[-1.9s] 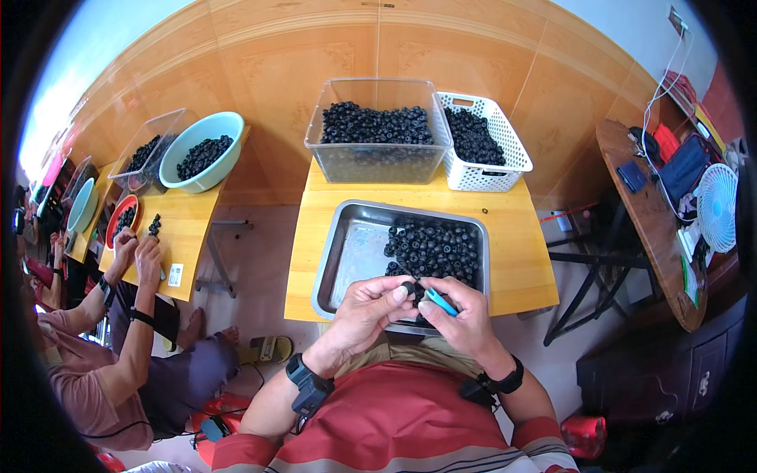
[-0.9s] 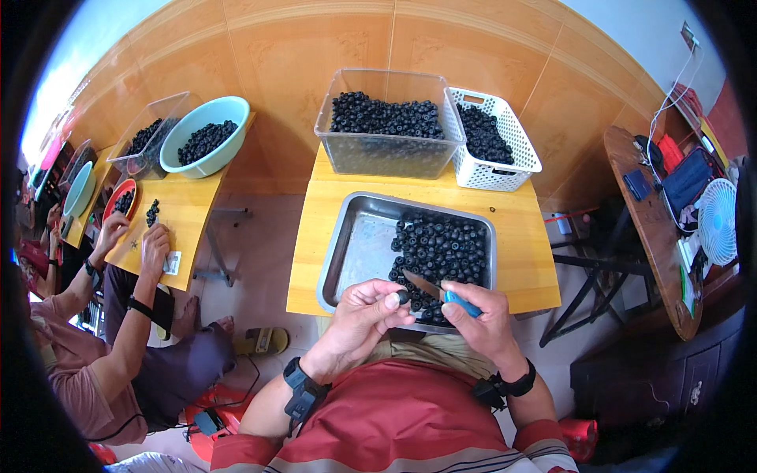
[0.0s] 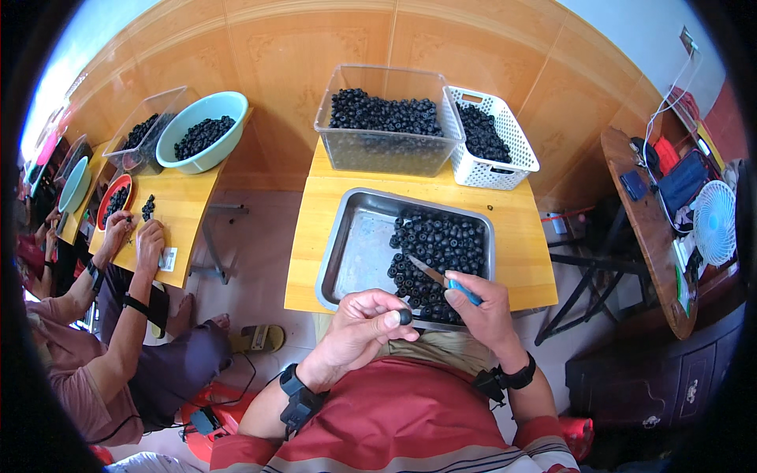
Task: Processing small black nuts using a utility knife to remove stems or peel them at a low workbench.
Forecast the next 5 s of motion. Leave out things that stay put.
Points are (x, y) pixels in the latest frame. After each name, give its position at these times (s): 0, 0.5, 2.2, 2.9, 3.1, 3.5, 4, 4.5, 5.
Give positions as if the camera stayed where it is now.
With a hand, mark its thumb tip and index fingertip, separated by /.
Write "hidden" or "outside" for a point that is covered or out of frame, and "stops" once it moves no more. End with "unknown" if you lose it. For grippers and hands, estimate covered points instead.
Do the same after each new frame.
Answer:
small knife with blue handle: (447, 283) (427, 296) (502, 272) (508, 276) (502, 278) (472, 278) (445, 291) (465, 266) (431, 295)
small black nut: hidden hidden hidden (382, 226) (379, 232) (402, 252) (410, 269) (423, 299) (423, 299)
left hand: (390, 310)/(398, 303) (402, 309)/(406, 305) (383, 227)/(402, 216) (383, 231)/(387, 224) (382, 234)/(383, 231) (395, 257)/(400, 244) (399, 269)/(405, 258) (410, 295)/(418, 283) (412, 299)/(414, 291)
right hand: (443, 298)/(445, 276) (415, 313)/(411, 301) (493, 275)/(494, 264) (499, 283)/(500, 273) (492, 284)/(492, 275) (468, 290)/(469, 276) (446, 302)/(446, 282) (466, 278)/(463, 266) (424, 308)/(421, 289)

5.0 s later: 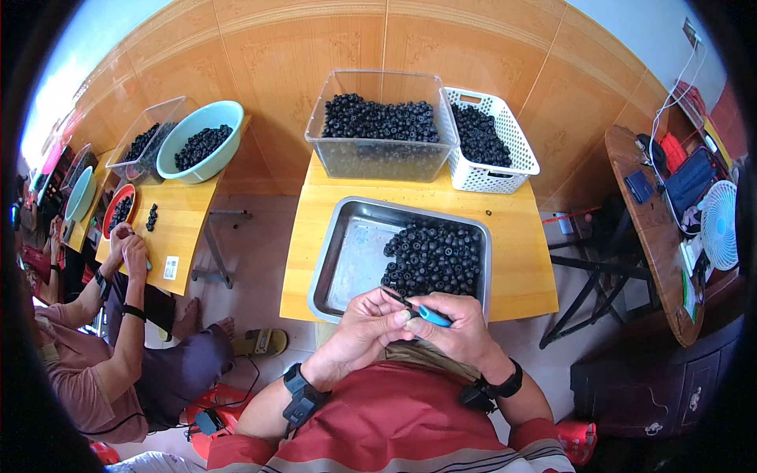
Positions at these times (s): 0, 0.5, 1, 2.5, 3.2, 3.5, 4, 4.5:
small knife with blue handle: (419, 310) (493, 191) (489, 224) (465, 292) (430, 305) (430, 306) (418, 304) (461, 229)
small black nut: hidden hidden hidden (381, 258) (395, 283) (394, 288) (404, 306) hidden
left hand: (401, 313)/(403, 305) (400, 318)/(398, 316) (381, 291)/(374, 282) (381, 263)/(379, 252) (384, 283)/(393, 274) (383, 289)/(392, 281) (392, 304)/(400, 294) (395, 311)/(397, 308)
right hand: (411, 323)/(409, 303) (478, 192)/(484, 185) (479, 231)/(482, 223) (457, 301)/(460, 289) (428, 317)/(433, 295) (430, 317)/(434, 296) (408, 318)/(411, 287) (451, 241)/(460, 228)

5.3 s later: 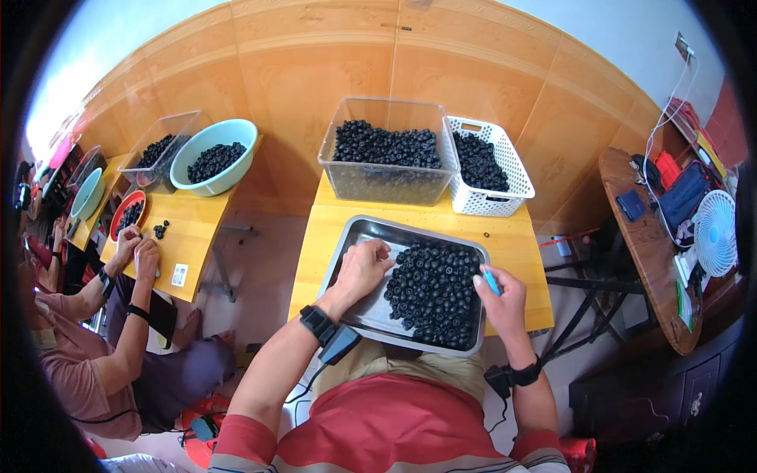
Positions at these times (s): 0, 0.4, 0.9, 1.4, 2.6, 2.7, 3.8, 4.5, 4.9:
small knife with blue handle: (486, 273) (493, 298) (482, 302) (444, 304) (432, 306) (429, 308) (510, 174) (501, 282) (502, 298)
small black nut: hidden hidden (395, 253) (401, 271) (411, 306) (413, 309) hidden hidden hidden
left hand: (392, 262)/(386, 253) (398, 259)/(396, 249) (394, 264)/(390, 256) (390, 270)/(394, 265) (398, 302)/(404, 299) (400, 305)/(405, 302) (396, 322)/(392, 324) (393, 274)/(393, 263) (393, 277)/(393, 269)
right hand: (478, 279)/(483, 269) (483, 305)/(487, 296) (474, 308)/(477, 298) (442, 315)/(447, 298) (425, 318)/(429, 293) (421, 319)/(425, 294) (493, 186)/(499, 181) (491, 290)/(494, 281) (492, 306)/(493, 297)

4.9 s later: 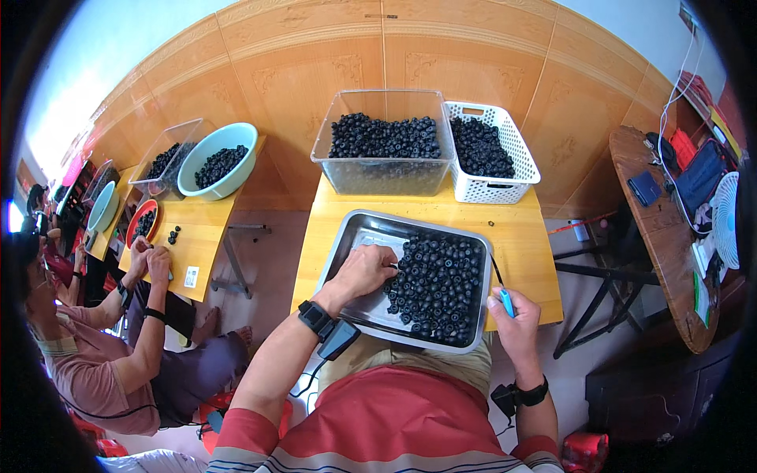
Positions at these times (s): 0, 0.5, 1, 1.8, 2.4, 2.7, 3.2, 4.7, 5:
small knife with blue handle: (503, 292) (498, 294) (474, 298) (432, 296) (430, 304) (427, 310) (426, 314) (412, 312) (399, 315)
small black nut: hidden hidden (401, 274) (418, 303) (408, 298) (406, 294) (404, 297) (389, 314) (394, 321)
left hand: (393, 271)/(393, 263) (392, 274)/(389, 271) (396, 274)/(402, 277) (406, 297)/(413, 297) (396, 294)/(405, 289) (391, 293)/(401, 287) (391, 295)/(400, 289) (377, 307)/(389, 305) (385, 315)/(392, 309)
right hand: (492, 301)/(494, 291) (487, 303)/(488, 295) (463, 305)/(465, 295) (420, 307)/(421, 298) (428, 314)/(433, 296) (425, 322)/(434, 300) (424, 325)/(430, 302) (408, 326)/(413, 302) (393, 331)/(398, 309)

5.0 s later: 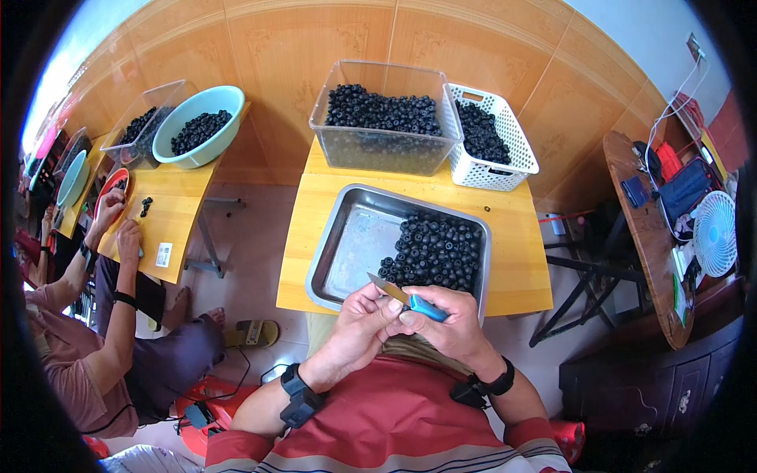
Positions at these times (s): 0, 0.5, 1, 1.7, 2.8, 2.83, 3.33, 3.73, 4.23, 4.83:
small knife with blue handle: (408, 299) (417, 305) (504, 146) (490, 260) (494, 254) (494, 253) (497, 255) (494, 258) (489, 258) (492, 243)
steel tray of black nuts: (401, 254) (401, 254) (401, 254) (404, 260) (409, 238) stops
left hand: (394, 299)/(401, 293) (398, 305)/(396, 301) (394, 304)/(391, 301) (397, 326)/(384, 300) (391, 261)/(390, 249) (391, 261)/(390, 249) (387, 268)/(393, 257) (393, 269)/(391, 261) (396, 260)/(392, 253) (397, 255)/(395, 250)
right hand: (403, 317)/(406, 293) (406, 318)/(405, 303) (494, 155)/(502, 147) (486, 263)/(492, 258) (486, 255)/(489, 249) (486, 256)/(489, 249) (489, 254)/(490, 250) (487, 259)/(488, 255) (482, 259)/(487, 252) (485, 244)/(486, 242)

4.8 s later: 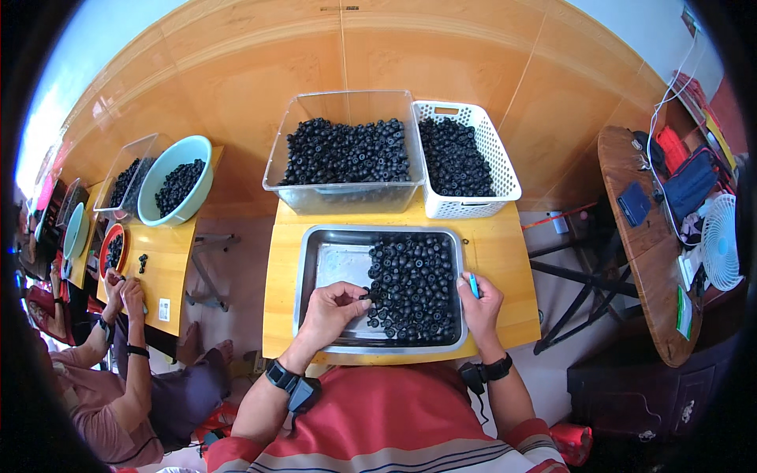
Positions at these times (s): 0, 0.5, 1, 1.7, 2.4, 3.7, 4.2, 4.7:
small knife with blue handle: (471, 278) (434, 298) (405, 318) (431, 295) (392, 330) (466, 274) (415, 306) (400, 321)
small black nut: (365, 297) (365, 292) (366, 304) (374, 335) (385, 339) hidden hidden hidden
small black nut: hidden hidden hidden hidden hidden (363, 288) (363, 292) (365, 305)
left hand: (367, 303)/(366, 298) (353, 294)/(355, 286) (355, 306)/(361, 295) (360, 334)/(368, 326) (374, 338)/(373, 332) (363, 294)/(361, 285) (356, 298)/(361, 285) (353, 308)/(362, 296)
right hand: (462, 280)/(464, 276) (437, 307)/(438, 292) (406, 328)/(408, 306) (435, 304)/(431, 289) (383, 344)/(382, 335) (452, 281)/(457, 268) (411, 315)/(416, 300) (398, 334)/(403, 312)

